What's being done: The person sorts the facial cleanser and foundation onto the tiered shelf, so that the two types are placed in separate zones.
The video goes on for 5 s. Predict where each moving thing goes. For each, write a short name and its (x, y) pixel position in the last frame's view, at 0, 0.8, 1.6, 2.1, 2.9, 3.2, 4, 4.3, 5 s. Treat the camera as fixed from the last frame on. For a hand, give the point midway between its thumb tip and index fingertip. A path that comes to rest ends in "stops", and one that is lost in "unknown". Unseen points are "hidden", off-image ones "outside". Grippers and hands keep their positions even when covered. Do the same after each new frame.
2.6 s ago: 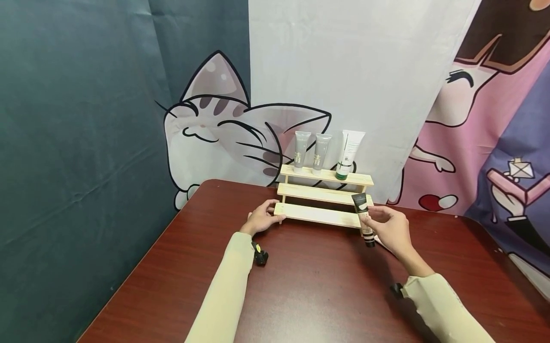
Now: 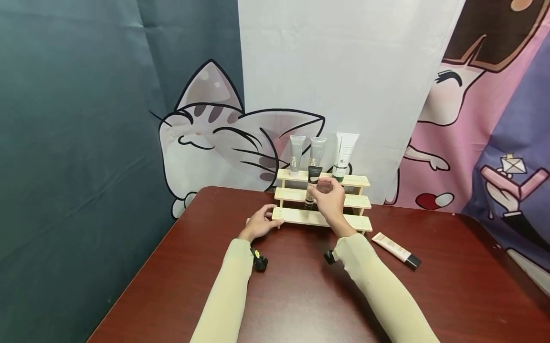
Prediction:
slim black and beige foundation tube: (312, 186) (302, 175) (298, 176) stops
right hand: (314, 183) (304, 172) (298, 174) (298, 179) (312, 184) (320, 187) (345, 200) (357, 207) (379, 227)

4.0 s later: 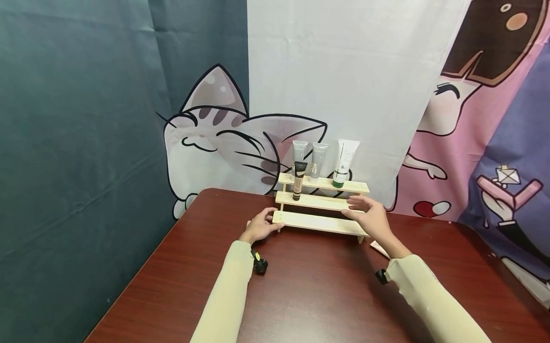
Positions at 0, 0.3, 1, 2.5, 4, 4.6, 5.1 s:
pale pink tube with black cap: (388, 254) (388, 254) (388, 254) (394, 257) (379, 226) (368, 213) (355, 201)
right hand: (345, 204) (357, 211) (378, 231) (391, 257) (381, 221) (371, 207) (358, 196)

